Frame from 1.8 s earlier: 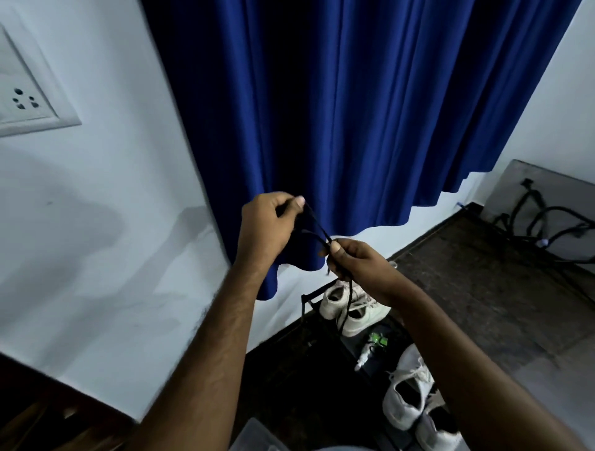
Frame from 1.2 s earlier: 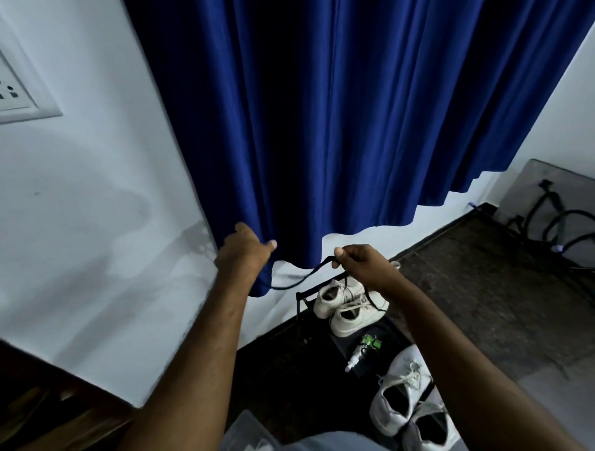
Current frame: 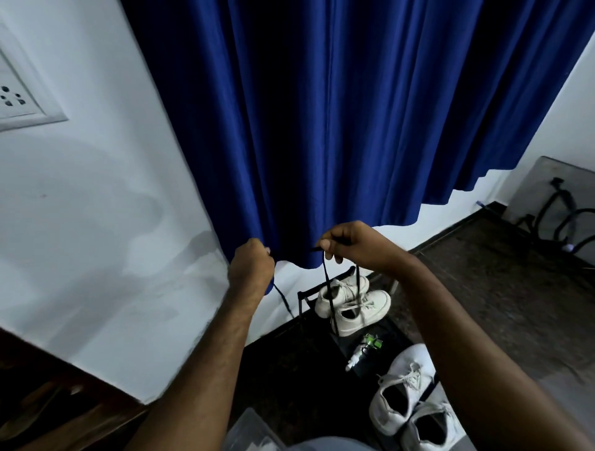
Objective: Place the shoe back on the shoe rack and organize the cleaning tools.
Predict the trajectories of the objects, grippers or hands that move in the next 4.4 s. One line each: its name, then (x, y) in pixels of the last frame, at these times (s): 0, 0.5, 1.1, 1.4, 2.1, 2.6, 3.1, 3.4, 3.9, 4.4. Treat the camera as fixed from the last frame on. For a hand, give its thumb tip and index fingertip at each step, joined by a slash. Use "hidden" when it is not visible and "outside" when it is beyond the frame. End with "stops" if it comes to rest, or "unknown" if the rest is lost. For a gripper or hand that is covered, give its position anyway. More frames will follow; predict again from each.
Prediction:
black shoelace: (314, 251) (320, 255) (317, 243) (313, 242) (289, 242) (307, 242) (305, 230) (297, 233) (297, 276) (273, 296)
left hand: (260, 250)/(257, 253) (318, 229)/(317, 252) (306, 237)/(301, 248) (298, 241)/(298, 246) (249, 220)/(254, 224) (275, 231)/(282, 259) (266, 167)/(315, 183) (228, 177)/(284, 186) (278, 267)/(269, 270) (278, 252)/(298, 275)
right hand: (322, 243)/(317, 247) (316, 245)/(311, 250) (323, 231)/(318, 232) (327, 228)/(321, 232) (324, 248)/(323, 264) (333, 225)/(333, 243) (303, 253)/(295, 263) (316, 242)/(303, 267) (300, 251)/(314, 258) (275, 247)/(279, 264)

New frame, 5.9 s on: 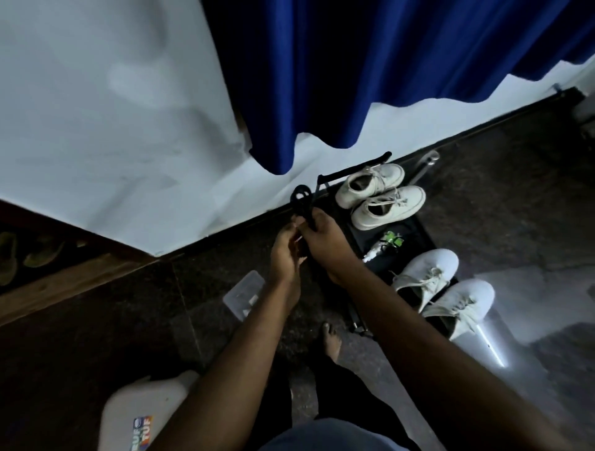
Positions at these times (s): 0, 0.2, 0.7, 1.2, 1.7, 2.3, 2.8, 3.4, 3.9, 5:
black shoelace: (302, 205) (288, 231) (240, 304) (246, 296) (245, 289) stops
black shoelace: hidden hidden hidden hidden hidden hidden hidden hidden (472, 214) (337, 119)
left hand: (292, 231)/(304, 225) (277, 230)/(288, 234) (236, 304)/(233, 301) (243, 301)/(237, 298) (243, 299)/(239, 299) (294, 237)/(294, 231) (390, 225)/(388, 221) (396, 244)/(396, 239) (455, 234)/(451, 231) outside/(364, 33)
right hand: (296, 220)/(296, 225) (286, 246)/(288, 245) (245, 299)/(245, 300) (253, 287)/(250, 288) (255, 281)/(253, 279) (299, 249)/(298, 242) (401, 245)/(399, 233) (405, 241)/(404, 239) (489, 201)/(487, 204) (368, 114)/(311, 151)

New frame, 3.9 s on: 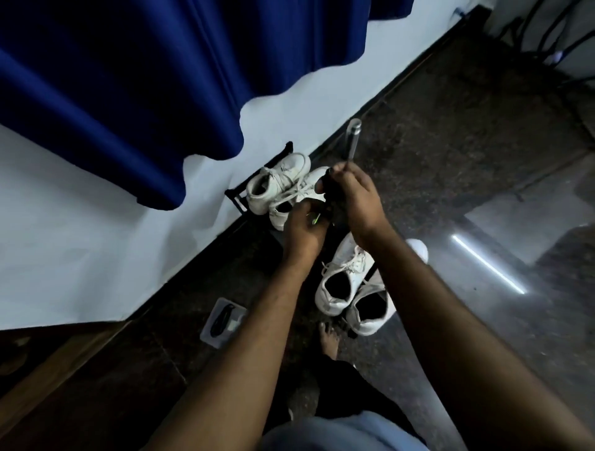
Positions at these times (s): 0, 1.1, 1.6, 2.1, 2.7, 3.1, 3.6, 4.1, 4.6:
black shoelace: (329, 192) outside outside (15, 215) (85, 246) (35, 214) (37, 214) (21, 225) (22, 219)
left hand: (329, 216)/(327, 214) outside outside outside outside/(58, 199) outside/(21, 192) outside outside/(14, 228) outside
right hand: (332, 176)/(327, 180) outside/(10, 222) (6, 245)/(28, 280) (121, 186)/(125, 211) (30, 224)/(30, 225) (17, 201)/(35, 216) (33, 201)/(37, 210) (22, 218)/(44, 222) (85, 202)/(66, 201)

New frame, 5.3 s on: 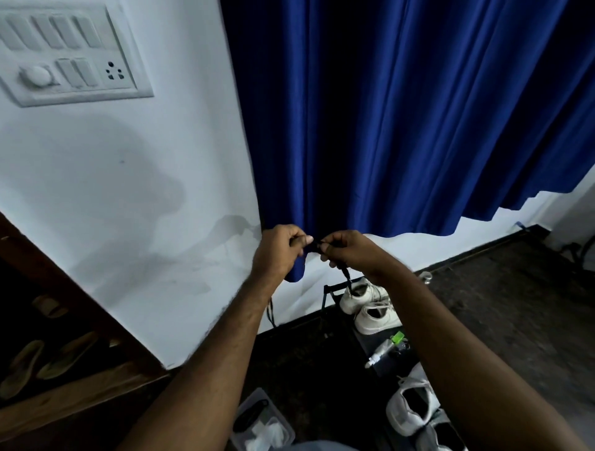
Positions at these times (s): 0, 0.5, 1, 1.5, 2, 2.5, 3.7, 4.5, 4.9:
black shoelace: (314, 247) (308, 242) (310, 267) (307, 242) (306, 257) (306, 252) (303, 238) (307, 233) (293, 245)
left hand: (309, 236)/(306, 243) (284, 233)/(284, 247) (316, 243)/(319, 260) (291, 234)/(293, 252) (302, 233)/(311, 240) (311, 230)/(320, 241) (284, 212)/(289, 220) (270, 170)/(303, 183) (265, 215)/(266, 213)
right hand: (323, 246)/(320, 251) (337, 247)/(329, 241) (313, 253)/(307, 254) (323, 231)/(318, 227) (308, 237)/(313, 224) (316, 232)/(313, 232) (329, 224)/(324, 230) (305, 254)/(305, 271) (315, 245)/(317, 266)

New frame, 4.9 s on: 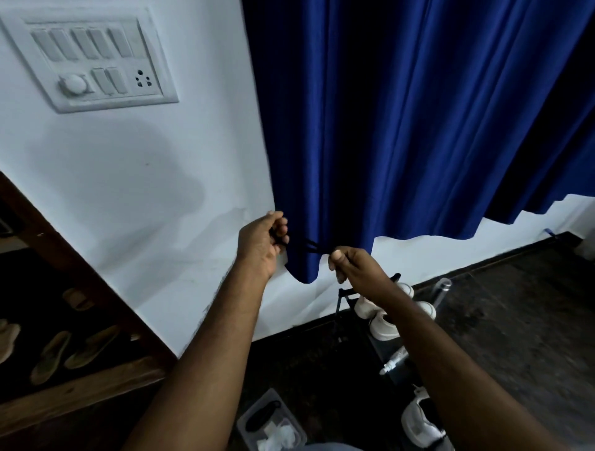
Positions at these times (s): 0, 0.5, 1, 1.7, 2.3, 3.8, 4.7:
black shoelace: (310, 247) (316, 277) (309, 258) (253, 273) (215, 307) (271, 410) (271, 410)
left hand: (282, 217)/(284, 216) (291, 245)/(306, 267) (300, 235)/(306, 257) (246, 243)/(256, 254) (207, 303)/(205, 302) (256, 388)/(255, 389) (366, 336)/(370, 333)
right hand: (332, 249)/(333, 269) (309, 258)/(316, 269) (314, 251)/(311, 270) (236, 277)/(241, 262) (217, 301)/(212, 310) (276, 389)/(274, 388) (385, 342)/(385, 336)

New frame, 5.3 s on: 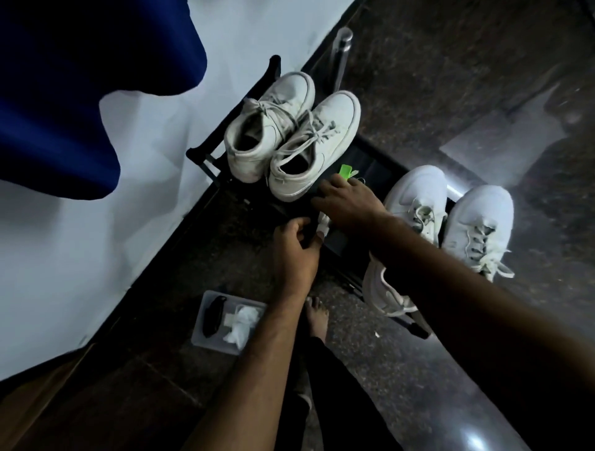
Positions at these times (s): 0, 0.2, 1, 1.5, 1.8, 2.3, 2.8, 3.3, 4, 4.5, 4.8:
small clear spray bottle with white nozzle: (324, 221) (316, 211) (304, 208) (309, 206) (308, 217) (288, 236) (266, 246) (156, 334) (195, 379) (217, 324) (226, 311)
keys with green tag: (347, 173) (347, 173) (342, 178) (330, 195) (335, 187) (325, 194) (307, 199) (189, 315) (212, 352) (222, 300) (233, 290)
left hand: (324, 229)/(312, 221) (319, 213)/(287, 211) (304, 193)/(307, 186) (314, 195)/(315, 187) (304, 200)/(308, 190) (281, 213)/(287, 205) (260, 229)/(262, 218) (150, 333)/(149, 317) (198, 379)/(188, 379) (212, 341)/(209, 336) (226, 318)/(221, 308)
right hand: (329, 214)/(322, 206) (327, 207)/(328, 193) (337, 202)/(355, 175) (336, 195)/(338, 189) (329, 189)/(329, 189) (319, 196)/(339, 192) (295, 209)/(304, 214) (145, 331)/(154, 352) (195, 380)/(196, 372) (213, 319)/(223, 320) (224, 307)/(229, 310)

